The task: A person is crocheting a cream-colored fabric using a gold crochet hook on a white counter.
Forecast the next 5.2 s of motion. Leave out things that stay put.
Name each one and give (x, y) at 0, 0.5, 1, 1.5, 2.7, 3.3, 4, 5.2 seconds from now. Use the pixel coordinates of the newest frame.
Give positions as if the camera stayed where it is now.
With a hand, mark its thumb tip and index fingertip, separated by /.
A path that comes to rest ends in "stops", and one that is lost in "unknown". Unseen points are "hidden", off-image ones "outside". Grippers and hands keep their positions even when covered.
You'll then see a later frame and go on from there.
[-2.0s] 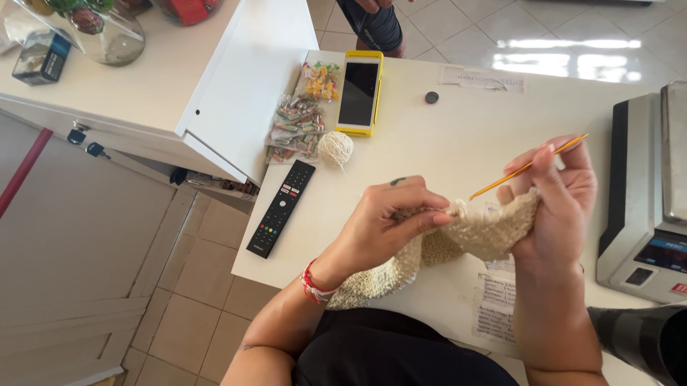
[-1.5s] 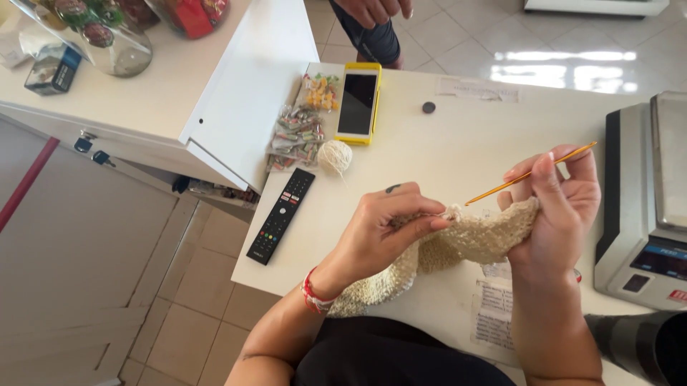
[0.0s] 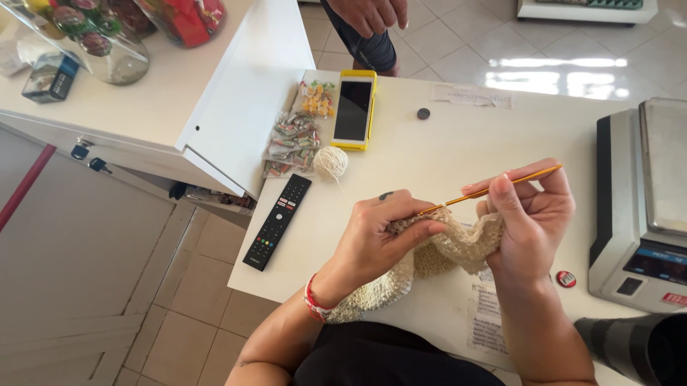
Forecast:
gold crochet hook: (492, 190) (448, 158) (444, 176) (459, 171) (476, 205) (484, 210) (491, 178) (483, 179)
cream crocheted fabric: (432, 252) (408, 242) (396, 249) (398, 248) (404, 242) (406, 242) (410, 248) (415, 264)
left hand: (441, 229)/(439, 213) (405, 190)/(412, 208) (413, 232)/(403, 198) (410, 210)/(404, 201) (416, 197)/(410, 188) (414, 199)/(406, 193) (417, 208)/(424, 203) (430, 245)/(439, 244)
right hand: (500, 176)/(508, 188) (439, 216)/(443, 195) (435, 175)/(426, 175) (452, 163)/(464, 164) (455, 198)/(464, 202) (463, 200)/(492, 204) (496, 169)/(511, 164) (488, 173)/(486, 157)

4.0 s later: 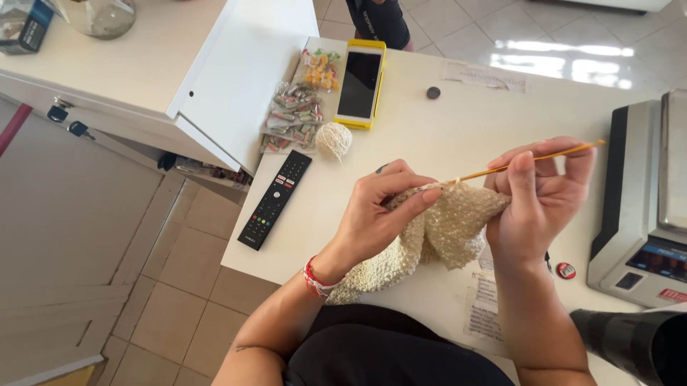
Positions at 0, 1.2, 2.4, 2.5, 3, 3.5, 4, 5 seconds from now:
gold crochet hook: (517, 165) (508, 165) (478, 196) (492, 184) (495, 214) (511, 176) (495, 166) (491, 170)
cream crocheted fabric: (424, 236) (428, 252) (412, 236) (415, 234) (420, 231) (425, 247) (422, 237) (411, 232)
left hand: (436, 193)/(442, 188) (447, 234)/(456, 233) (430, 195)/(437, 185) (427, 193)/(436, 190) (427, 185)/(419, 172) (439, 222)/(447, 207) (434, 209)/(439, 202) (419, 189)/(428, 193)
right hand: (525, 155)/(541, 151) (516, 160)/(513, 142) (462, 197)/(488, 198) (485, 179)/(506, 187) (484, 201)/(575, 242) (518, 174)/(527, 163) (501, 154)/(512, 162) (489, 163)/(511, 169)

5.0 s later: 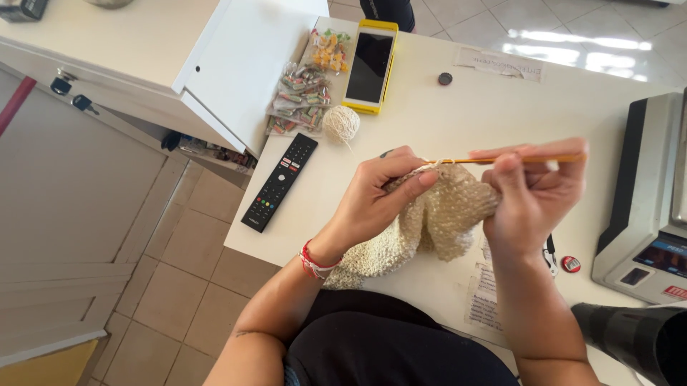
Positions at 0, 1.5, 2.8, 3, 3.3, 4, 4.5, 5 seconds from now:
gold crochet hook: (507, 160) (523, 178) (519, 228) (532, 228) (535, 229) (461, 213) (514, 171) (466, 202)
cream crocheted fabric: (421, 220) (430, 235) (427, 231) (427, 231) (429, 229) (422, 230) (425, 229) (417, 226)
left hand: (432, 176)/(439, 181) (445, 208)/(457, 188) (441, 190)/(439, 180) (443, 191)/(442, 177) (445, 194)/(444, 191) (439, 185)/(437, 176) (433, 190)/(441, 174) (430, 179)/(434, 155)
right hand: (506, 152)/(527, 159) (530, 179)/(538, 171) (505, 222)/(537, 229) (518, 223)/(552, 228) (518, 222)/(550, 227) (453, 209)/(470, 217) (526, 163)/(534, 168) (450, 200)/(459, 198)

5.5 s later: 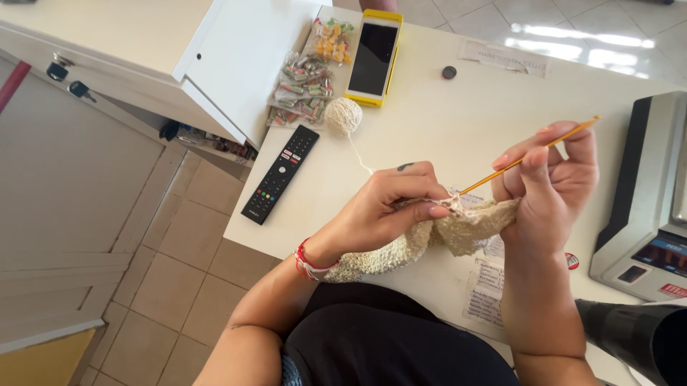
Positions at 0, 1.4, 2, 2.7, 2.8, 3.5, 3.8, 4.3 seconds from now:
gold crochet hook: (528, 155) (503, 133) (498, 131) (512, 132) (505, 135) (535, 155) (534, 144) (538, 154)
cream crocheted fabric: (432, 234) (416, 218) (416, 212) (419, 212) (419, 212) (435, 226) (436, 232) (437, 223)
left hand: (445, 210)/(448, 211) (444, 151)/(449, 159) (437, 168)/(433, 160) (437, 168)/(445, 165) (438, 168)/(443, 163) (453, 194)/(464, 186) (452, 208)/(467, 206) (457, 188)/(454, 185)
right hand: (540, 151)/(543, 140) (468, 144)/(438, 125) (477, 133)/(498, 128) (503, 129)/(532, 122) (496, 129)/(520, 129) (520, 159)/(545, 147) (534, 148)/(541, 122) (532, 146)/(555, 147)

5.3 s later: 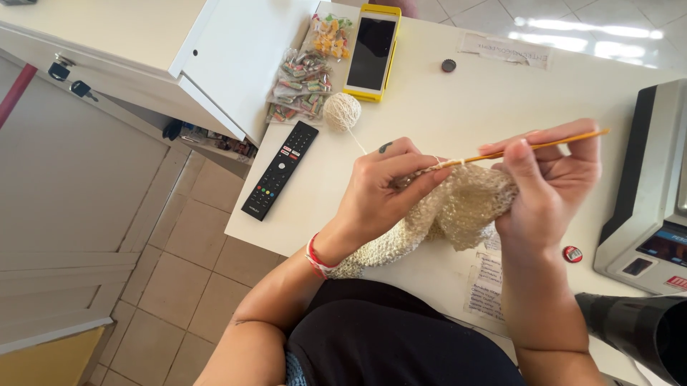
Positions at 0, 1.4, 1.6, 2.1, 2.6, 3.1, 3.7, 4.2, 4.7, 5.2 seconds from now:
gold crochet hook: (520, 150) (487, 138) (492, 140) (465, 184) (488, 137) (500, 148) (511, 181) (519, 149) (497, 151) (445, 117)
cream crocheted fabric: (435, 214) (418, 216) (415, 214) (405, 218) (407, 212) (420, 212) (427, 227) (427, 237) (424, 221) (405, 207)
cream yarn ball: (341, 110) (341, 110) (341, 110) (341, 110) (341, 110) (344, 119) (373, 149) (363, 130) stops
left hand: (443, 174)/(445, 164) (438, 190)/(435, 183) (433, 174)/(421, 169) (425, 166)/(409, 166) (419, 166)/(424, 170) (426, 167)/(434, 146) (454, 191)/(457, 172) (442, 219)/(451, 223) (440, 197)/(435, 190) (395, 141)/(393, 161)
right hand: (513, 140)/(532, 144) (495, 127)/(505, 130) (483, 125)/(508, 130) (434, 173)/(461, 180) (488, 128)/(500, 135) (503, 138)/(520, 149) (503, 176)/(520, 171) (533, 136)/(527, 134) (510, 137)/(514, 149) (457, 190)/(497, 190)

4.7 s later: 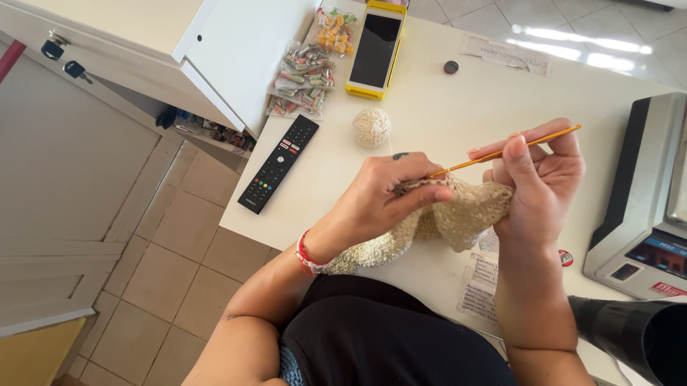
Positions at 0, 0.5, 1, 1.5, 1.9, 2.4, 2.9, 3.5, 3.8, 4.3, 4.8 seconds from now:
gold crochet hook: (505, 152) (454, 117) (457, 131) (466, 125) (445, 159) (499, 139) (480, 181) (524, 146) (524, 152) (515, 153) (501, 202)
cream crocheted fabric: (429, 219) (407, 205) (396, 209) (392, 212) (390, 213) (408, 210) (411, 209) (423, 225) (429, 237) (423, 216) (422, 218)
left hand: (448, 196)/(442, 188) (403, 138)/(399, 158) (410, 150)/(413, 156) (408, 170)/(407, 164) (406, 165)/(406, 162) (425, 165)/(433, 174) (425, 158)/(418, 152) (447, 207)/(457, 201) (449, 225)/(465, 219) (439, 184)/(431, 189) (437, 178)/(430, 173)
right hand: (519, 138)/(522, 151) (458, 190)/(497, 192) (445, 127)/(428, 128) (456, 116)/(466, 120) (408, 151)/(432, 158) (494, 131)/(505, 137) (458, 167)/(461, 178) (528, 145)/(532, 139) (531, 144)/(533, 132) (513, 142)/(531, 149) (469, 186)/(497, 195)

